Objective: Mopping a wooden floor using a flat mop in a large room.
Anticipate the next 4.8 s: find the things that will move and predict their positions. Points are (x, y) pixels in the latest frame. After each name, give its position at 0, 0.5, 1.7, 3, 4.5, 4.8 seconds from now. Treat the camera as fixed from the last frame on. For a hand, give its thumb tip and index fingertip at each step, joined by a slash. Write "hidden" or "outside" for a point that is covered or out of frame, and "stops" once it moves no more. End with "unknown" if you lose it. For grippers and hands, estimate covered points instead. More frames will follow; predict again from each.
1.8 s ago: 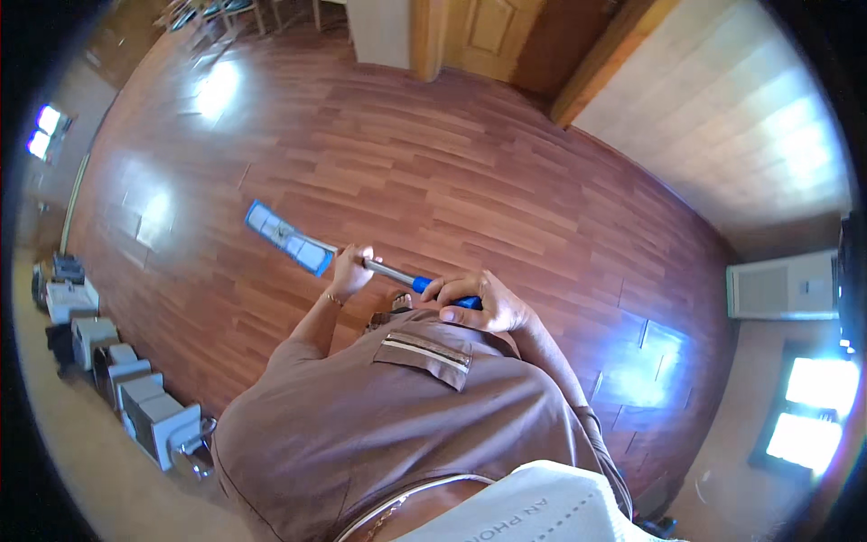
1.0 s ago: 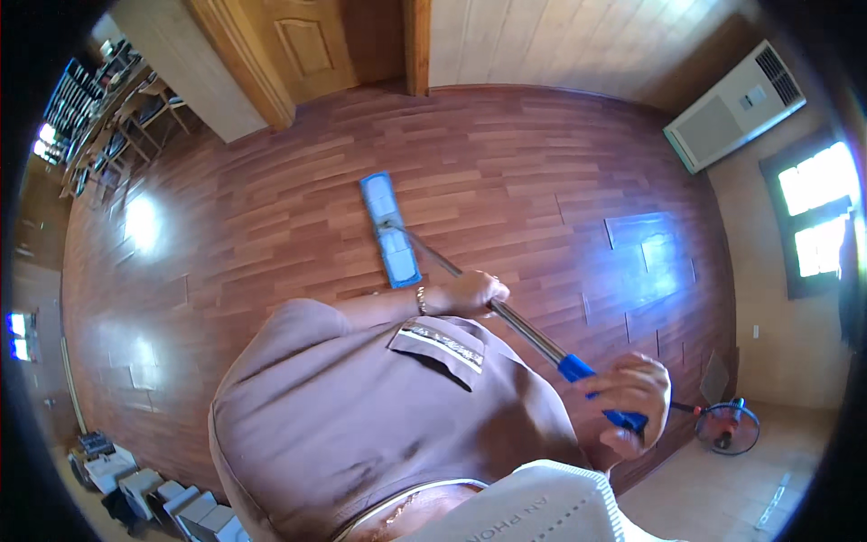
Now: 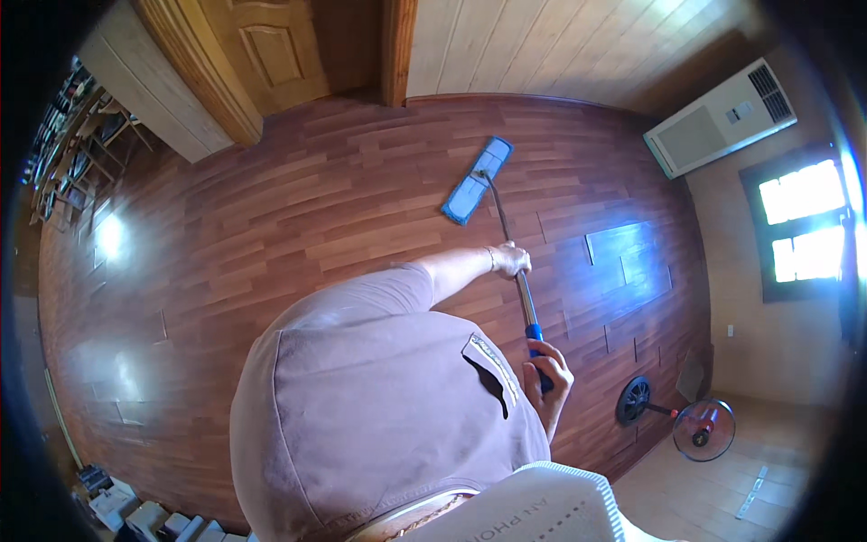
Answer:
blue flat mop with metal handle: (515, 260) (424, 212) (375, 205) (447, 165) (539, 268) (483, 302)
left hand: (512, 275)/(521, 277) (435, 224)/(434, 222) (395, 209)/(380, 214) (413, 201)/(409, 198) (513, 309)/(519, 296) (456, 391)/(452, 380)
right hand: (530, 364)/(533, 363) (477, 294)/(478, 286) (471, 238)/(475, 236) (424, 187)/(426, 179) (509, 265)/(522, 267) (455, 296)/(475, 293)

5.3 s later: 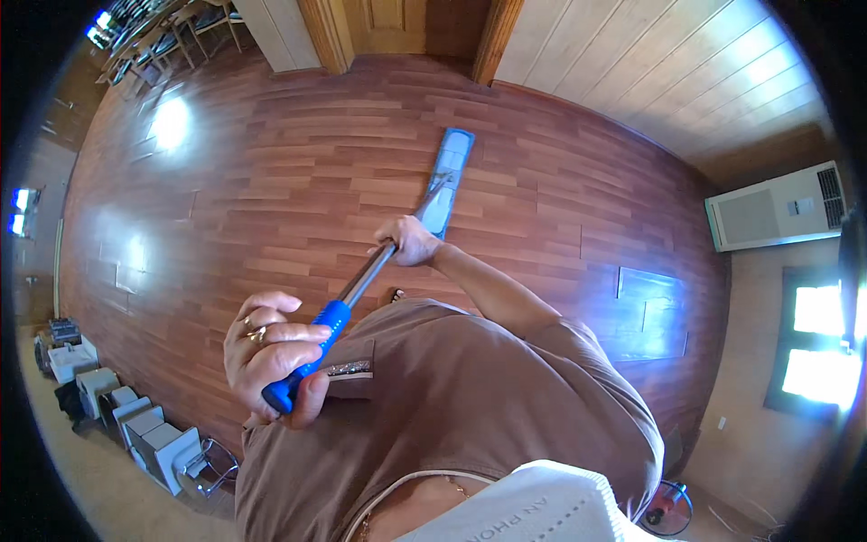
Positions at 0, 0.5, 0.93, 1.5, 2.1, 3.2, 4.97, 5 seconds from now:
blue flat mop with metal handle: (387, 249) (428, 321) (536, 380) (583, 437) (546, 467) (510, 473) (228, 355) (229, 356)
left hand: (326, 373)/(313, 351) (362, 481)/(358, 454) (488, 490)/(490, 473) (564, 482)/(572, 477) (524, 514)/(529, 507) (507, 479)/(501, 468) (264, 326)/(253, 331) (262, 329)/(252, 334)
right hand: (381, 253)/(388, 247) (402, 304)/(402, 302) (499, 352)/(504, 347) (558, 407)/(562, 406) (529, 437)/(531, 436) outside/(430, 522) (264, 428)/(259, 426) (265, 429)/(259, 427)

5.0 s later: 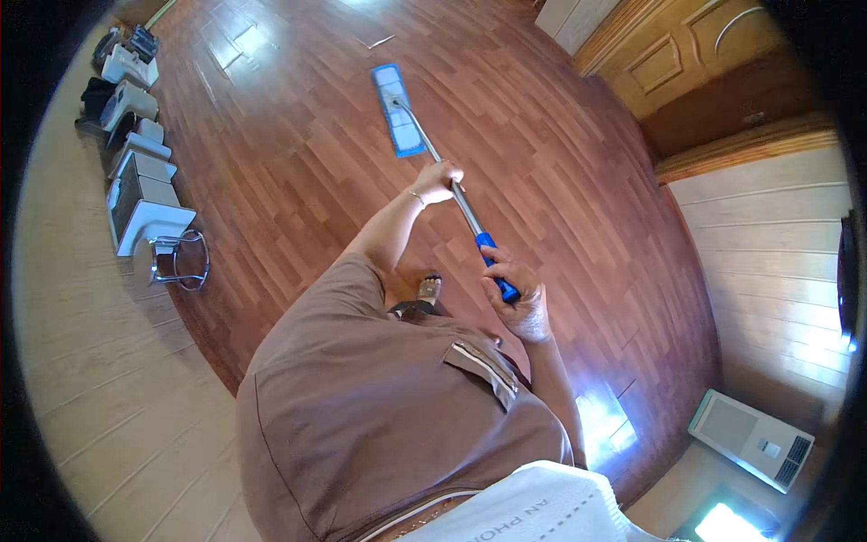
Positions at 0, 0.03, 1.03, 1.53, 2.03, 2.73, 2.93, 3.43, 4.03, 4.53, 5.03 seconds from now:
blue flat mop with metal handle: (450, 182) (446, 183) (506, 420) (503, 510) (468, 529) (414, 403) (361, 339) (268, 298) (248, 357) (315, 454) (353, 513)
left hand: (463, 192)/(451, 186) (458, 192)/(445, 187) (496, 399)/(497, 390) (490, 487)/(493, 486) (450, 519)/(459, 513) (432, 379)/(428, 372) (393, 318)/(388, 314) (313, 277)/(302, 278) (286, 323)/(275, 329) (361, 403)/(345, 403) (386, 464)/(400, 460)
right hand: (487, 280)/(488, 274) (482, 281)/(483, 275) (512, 535)/(518, 531) outside outside outside (360, 499)/(369, 492) (273, 435)/(278, 422) (278, 479)/(282, 477) outside outside

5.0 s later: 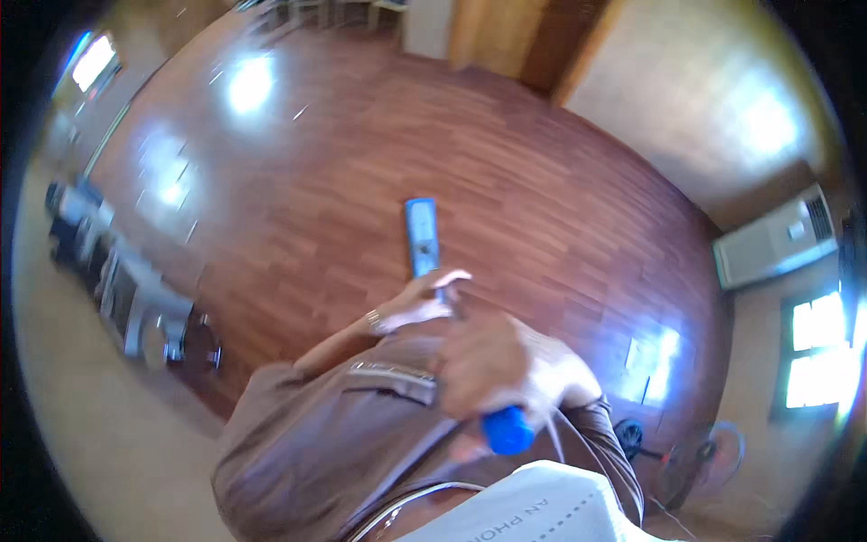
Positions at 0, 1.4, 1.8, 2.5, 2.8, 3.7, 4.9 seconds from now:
blue flat mop with metal handle: (446, 293) (493, 318) (570, 351) (579, 433) (563, 458) (548, 486) (527, 378)
left hand: (459, 305)/(468, 278) (417, 409)/(407, 358) (529, 412)/(548, 375) (556, 435)/(583, 422) (553, 439)/(581, 432) (596, 471)/(623, 466) (541, 535)/(547, 507)
right hand: (457, 445)/(469, 409) (452, 309)/(458, 303) (526, 334)/(531, 330) (560, 402)/(557, 411) (546, 429)/(541, 437) (525, 455)/(517, 462) (547, 362)/(539, 363)

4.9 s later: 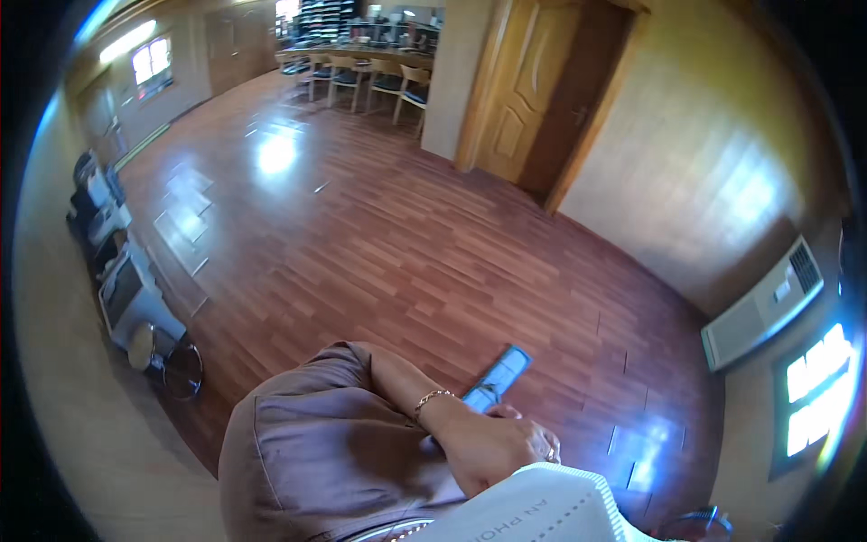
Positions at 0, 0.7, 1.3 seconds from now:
blue flat mop with metal handle: (493, 390) (285, 381) (321, 402)
left hand: (512, 518)/(515, 487) (356, 480)/(356, 451) (390, 403)/(382, 397)
right hand: (515, 398)/(509, 401) (462, 373)/(455, 364) (214, 489)/(259, 464)

